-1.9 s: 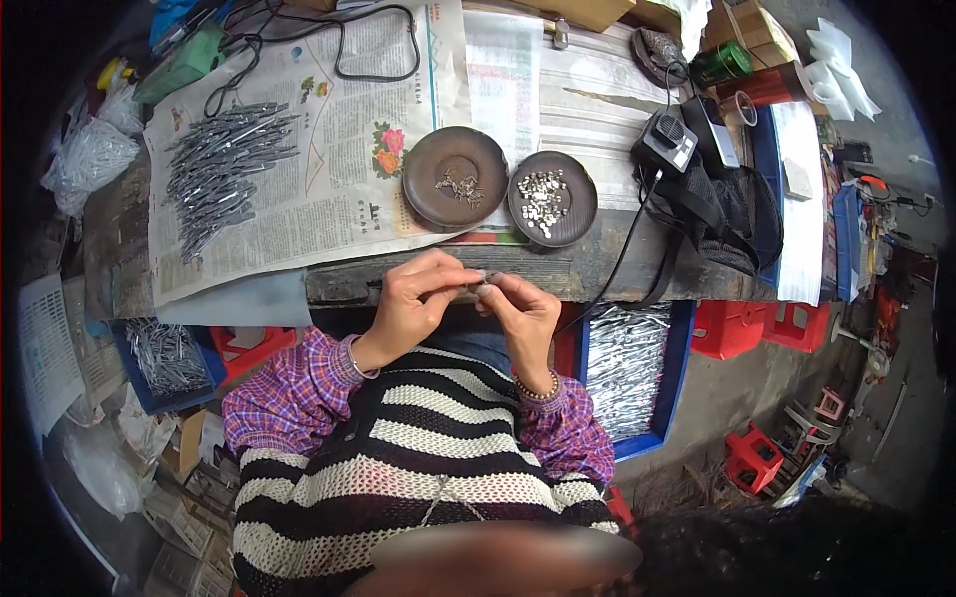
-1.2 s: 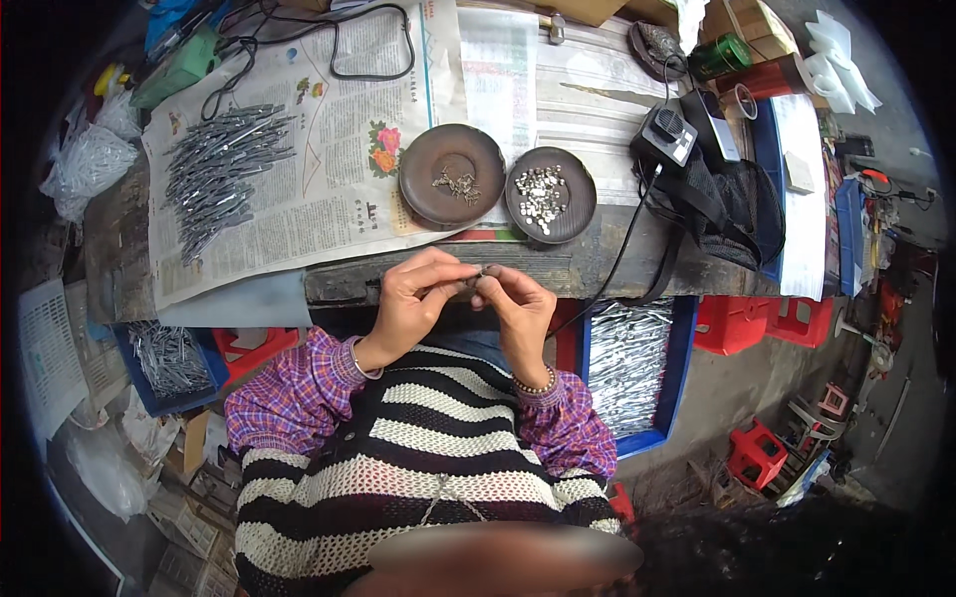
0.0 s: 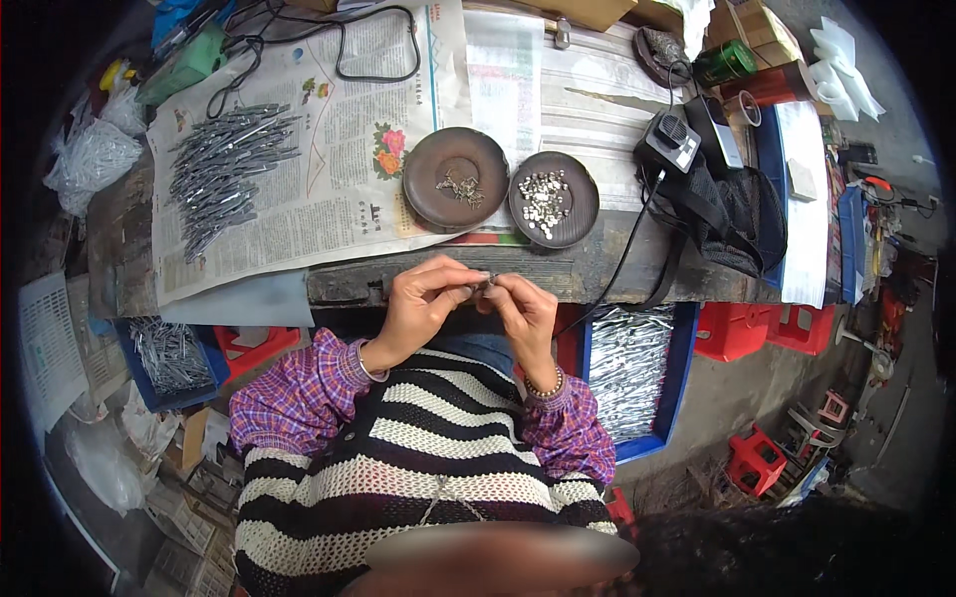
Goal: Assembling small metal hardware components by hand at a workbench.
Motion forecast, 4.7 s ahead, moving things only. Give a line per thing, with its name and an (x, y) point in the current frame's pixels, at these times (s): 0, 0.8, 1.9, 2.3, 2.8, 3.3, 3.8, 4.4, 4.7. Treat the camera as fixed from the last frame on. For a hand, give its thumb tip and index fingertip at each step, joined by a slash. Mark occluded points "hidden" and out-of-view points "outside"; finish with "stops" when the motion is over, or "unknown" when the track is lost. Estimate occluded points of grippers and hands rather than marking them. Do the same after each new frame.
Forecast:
slim metal knife handle: (478, 287) (475, 283) (477, 285) (478, 288) (480, 290) (481, 288) (279, 299) (290, 295) (394, 284)
left hand: (466, 290)/(483, 278) (459, 287)/(477, 274) (464, 289)/(474, 275) (463, 290)/(474, 277) (464, 293)/(476, 280) (464, 292)/(478, 280) (284, 297)/(283, 293) (288, 296)/(285, 294) (372, 297)/(378, 280)
right hand: (493, 285)/(485, 284) (490, 283)/(485, 280) (492, 284)/(493, 276) (498, 287)/(490, 284) (490, 292)/(495, 282) (491, 288)/(489, 287) (489, 284)/(483, 286) (475, 285)/(469, 282) (430, 303)/(429, 296)

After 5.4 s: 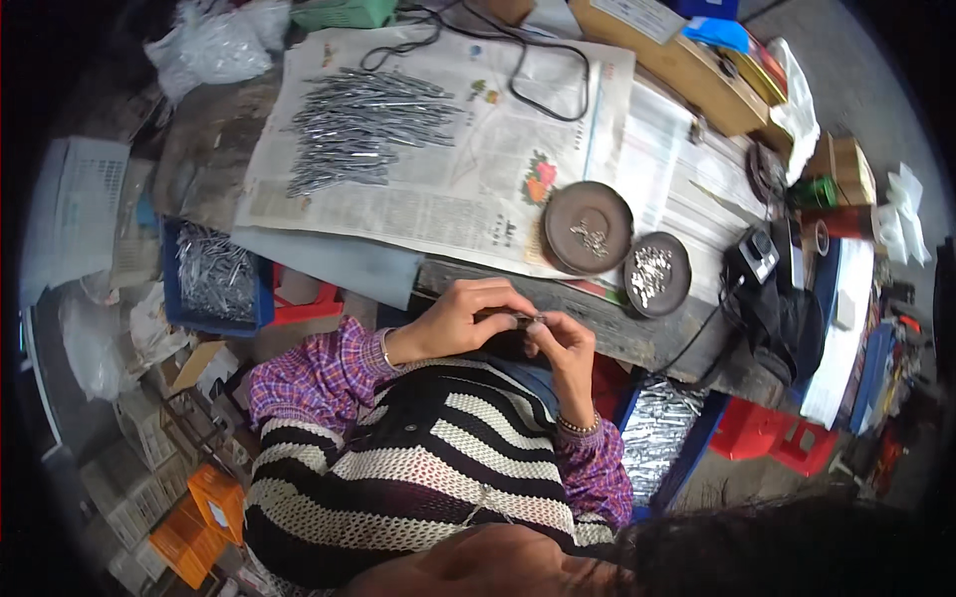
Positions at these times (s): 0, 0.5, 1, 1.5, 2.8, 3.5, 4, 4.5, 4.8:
slim metal knife handle: (520, 318) (505, 225) (491, 221) stops
slim metal knife handle: hidden hidden hidden (374, 164) (570, 344) (539, 327) stops
left hand: (513, 319)/(527, 310) (467, 229)/(482, 217) (360, 176)/(367, 161) (363, 166)/(366, 157) (742, 490)/(750, 486) (557, 509)/(603, 490) (558, 241)/(565, 236) (576, 234)/(594, 232) (582, 240)/(594, 236)
right hand: (532, 326)/(528, 324) (533, 324)/(529, 320) (531, 322)/(527, 320) (526, 340)/(521, 337) (562, 363)/(553, 341) (540, 336)/(535, 315) (547, 329)/(535, 312) stops

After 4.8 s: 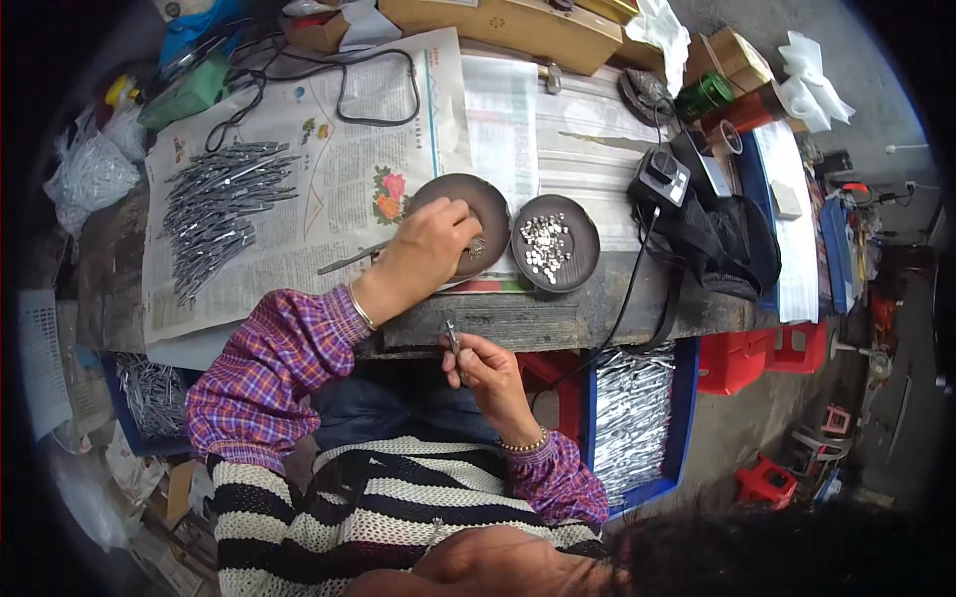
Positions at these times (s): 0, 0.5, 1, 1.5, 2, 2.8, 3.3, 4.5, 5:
slim metal knife handle: (454, 346) (468, 357) (490, 353) (493, 335) (484, 340) (480, 343) (483, 349) (366, 268) (361, 290)
left hand: (462, 240)/(472, 231) (467, 237)/(472, 232) (462, 239)/(468, 236) (470, 318)/(482, 313) (467, 335)/(471, 318) (467, 336)/(471, 317) (473, 338)/(477, 327) (361, 275)/(363, 264) (358, 293)/(357, 284)
right hand: (462, 352)/(442, 340) (474, 361)/(455, 348) (495, 356)/(477, 339) (498, 350)/(489, 329) (489, 361)/(482, 340) (487, 360)/(479, 343) (489, 365)/(474, 349) (496, 358)/(487, 345) (531, 254)/(531, 227)

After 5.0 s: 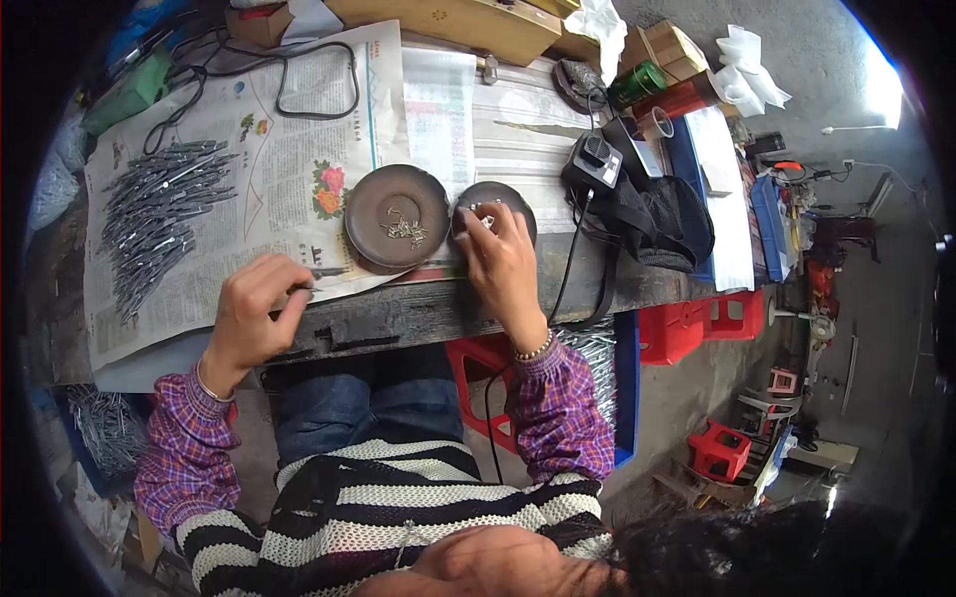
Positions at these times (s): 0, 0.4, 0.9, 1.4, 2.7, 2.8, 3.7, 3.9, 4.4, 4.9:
slim metal knife handle: (303, 290) (323, 307) (353, 320) (388, 330) (418, 345) stops
left hand: (300, 293)/(300, 284) (325, 313)/(325, 303) (357, 328)/(357, 316) (391, 340)/(397, 325) (404, 357)/(420, 341) (403, 356)/(419, 340) (398, 350)/(414, 334) stops
right hand: (468, 241)/(468, 214) (480, 270)/(478, 248) (476, 274)/(479, 251) (440, 336)/(444, 324) (423, 345)/(426, 332) (425, 344)/(424, 333) (429, 340)/(421, 340) stops

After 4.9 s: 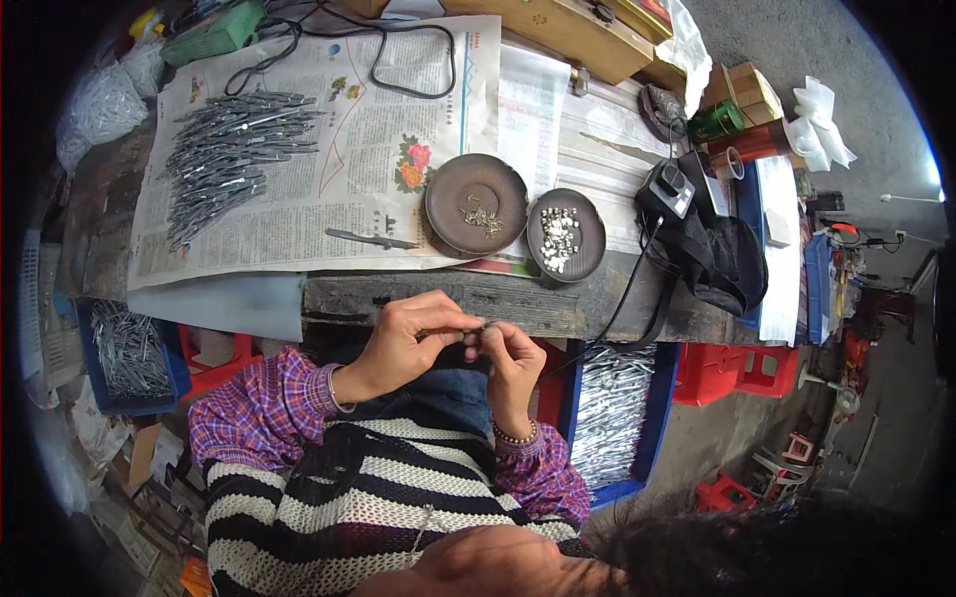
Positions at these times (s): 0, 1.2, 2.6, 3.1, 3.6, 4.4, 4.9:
slim metal knife handle: (474, 331) (471, 329) (472, 330) (444, 300) (349, 228) stops
left hand: (455, 333)/(476, 322) (455, 333)/(471, 322) (460, 335)/(473, 325) (434, 301)/(450, 288) (348, 201)/(357, 187) (290, 153)/(296, 133) (288, 146)/(293, 140)
right hand: (488, 330)/(478, 326) (482, 331)/(479, 320) (486, 332)/(475, 341) (480, 337)/(475, 330) (469, 338)/(462, 333) (378, 260)/(366, 227) (391, 246)/(367, 219)

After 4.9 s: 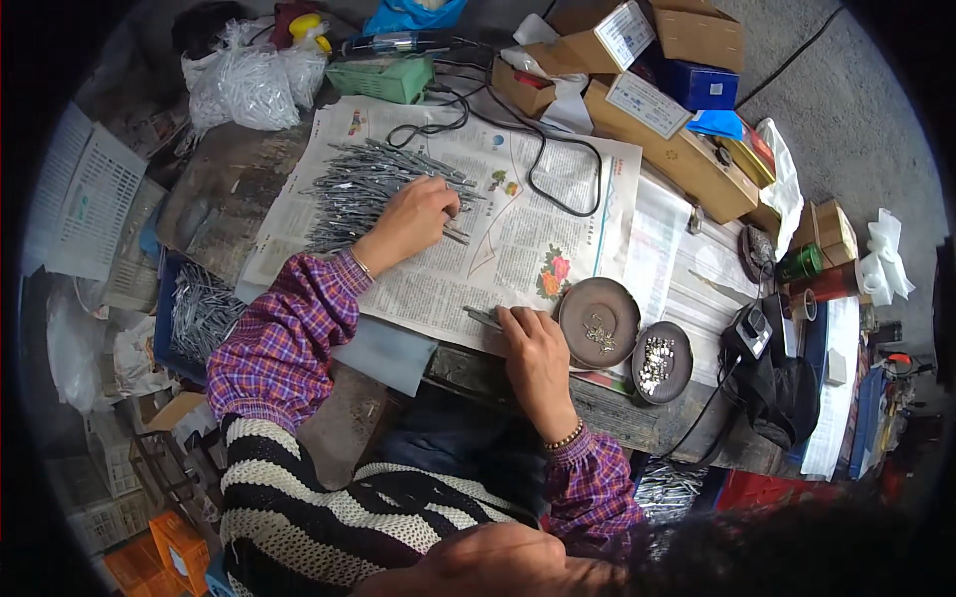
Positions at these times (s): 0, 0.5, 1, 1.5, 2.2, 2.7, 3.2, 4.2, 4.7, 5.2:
slim metal knife handle: hidden (427, 191) (556, 389) (572, 427) (553, 436) (550, 437) (547, 438) (558, 424) (561, 428) (556, 422)
left hand: (441, 216)/(448, 212) (438, 194)/(443, 187) (559, 390)/(567, 380) (529, 379)/(566, 386) (556, 355)/(581, 331) (554, 348)/(571, 336) (552, 345)/(561, 338) (555, 414)/(559, 406) (559, 421)/(560, 411) (554, 415)/(556, 401)
right hand: (518, 338)/(505, 308) (524, 359)/(525, 325) (545, 396)/(547, 385) (562, 438)/(558, 420) (552, 442)/(547, 418) (550, 441)/(543, 419) (547, 441)/(540, 419) (555, 440)/(557, 417) (552, 443)/(558, 422) (547, 441)/(551, 417)

